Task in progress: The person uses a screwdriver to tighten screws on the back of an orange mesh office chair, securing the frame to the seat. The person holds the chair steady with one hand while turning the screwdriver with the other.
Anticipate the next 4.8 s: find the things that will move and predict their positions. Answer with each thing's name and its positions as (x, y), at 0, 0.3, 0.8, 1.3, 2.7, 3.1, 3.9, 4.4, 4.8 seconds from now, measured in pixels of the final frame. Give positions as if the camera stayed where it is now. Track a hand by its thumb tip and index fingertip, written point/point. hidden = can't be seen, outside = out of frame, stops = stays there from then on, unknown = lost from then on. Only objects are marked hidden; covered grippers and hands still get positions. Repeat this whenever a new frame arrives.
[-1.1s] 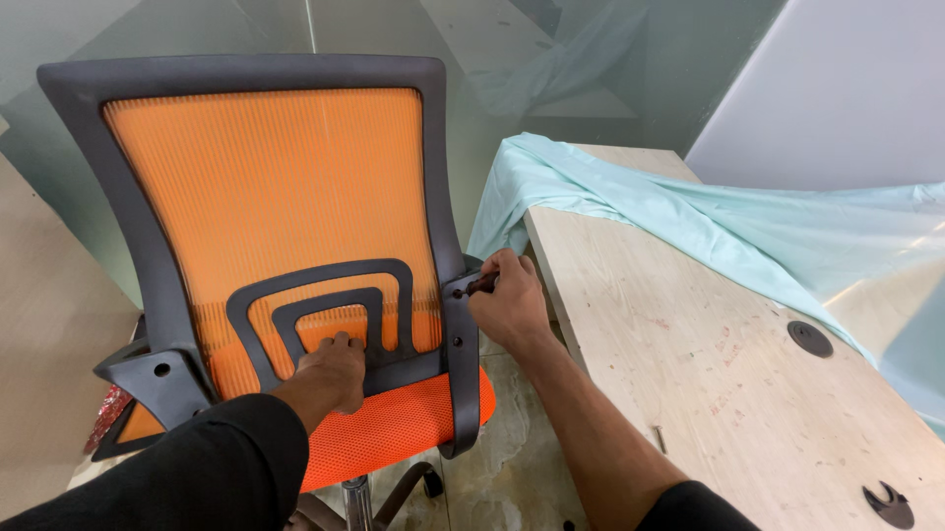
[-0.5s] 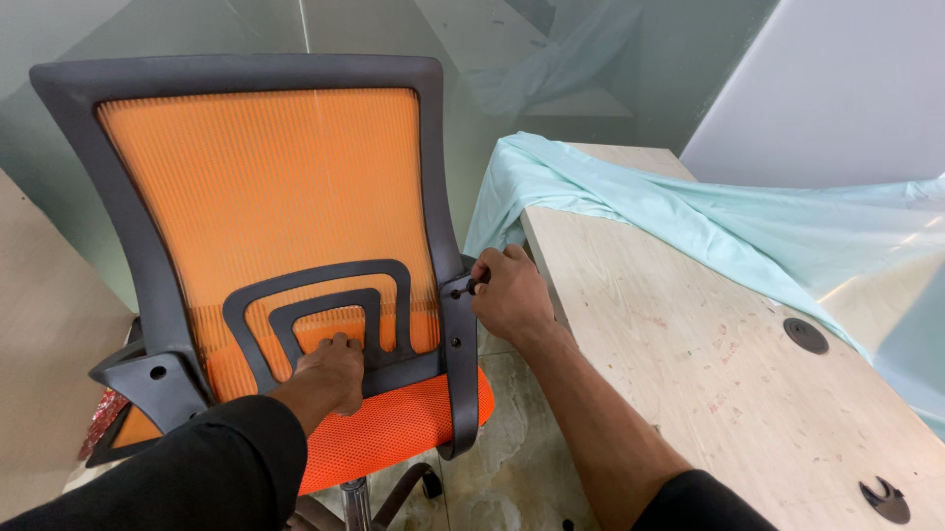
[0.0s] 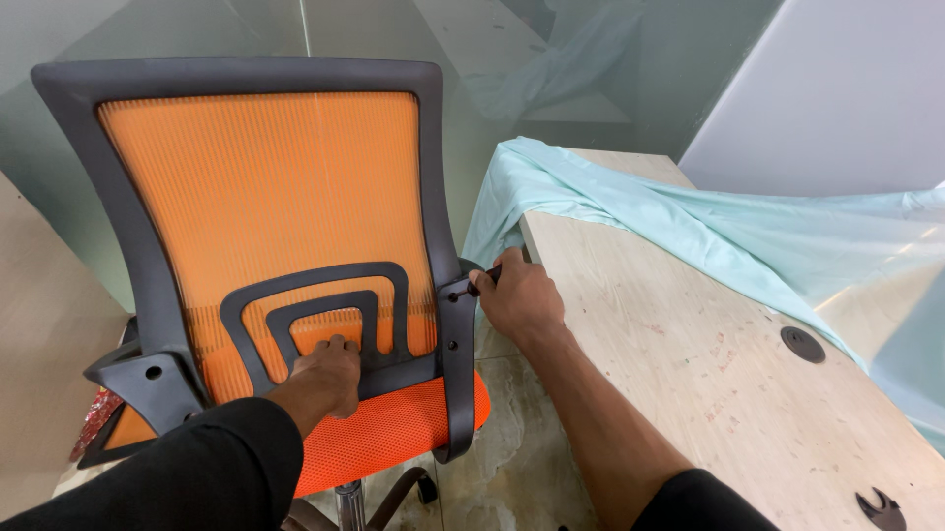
right hand: (472, 275)/(502, 272) (476, 270)/(503, 278) (480, 302)/(485, 286) (461, 264)/(491, 251) (464, 269)/(481, 247) (474, 253)/(498, 239) (474, 264)/(493, 245) (470, 285)/(479, 270) (466, 277)/(492, 280)

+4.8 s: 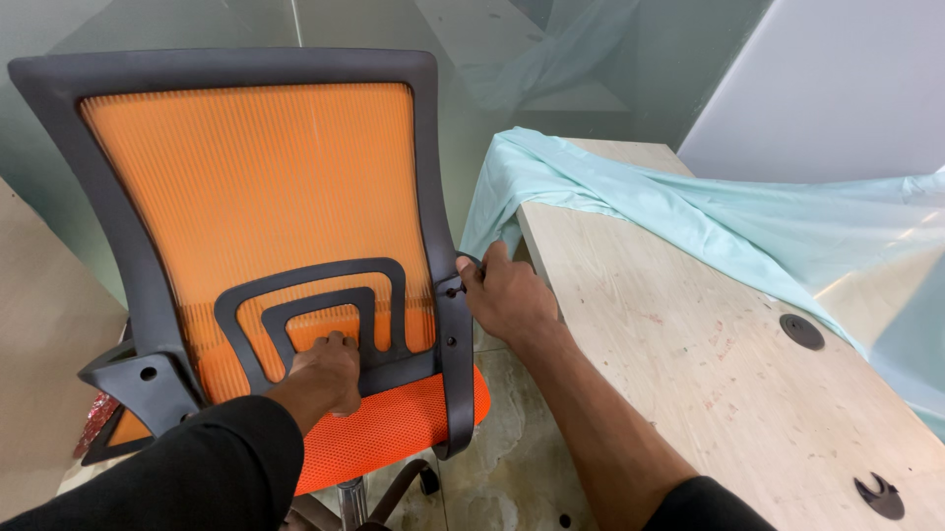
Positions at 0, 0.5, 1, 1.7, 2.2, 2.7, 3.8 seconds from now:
dark-handled screwdriver: (474, 276) (473, 288) (475, 287) (481, 272) (476, 281) (474, 288) (490, 257)
right hand: (463, 269)/(489, 272) (481, 296)/(473, 281) (476, 293)/(482, 283) (468, 251)/(503, 244) (479, 286)/(478, 274) (474, 299)/(477, 288) (472, 255)/(499, 255)

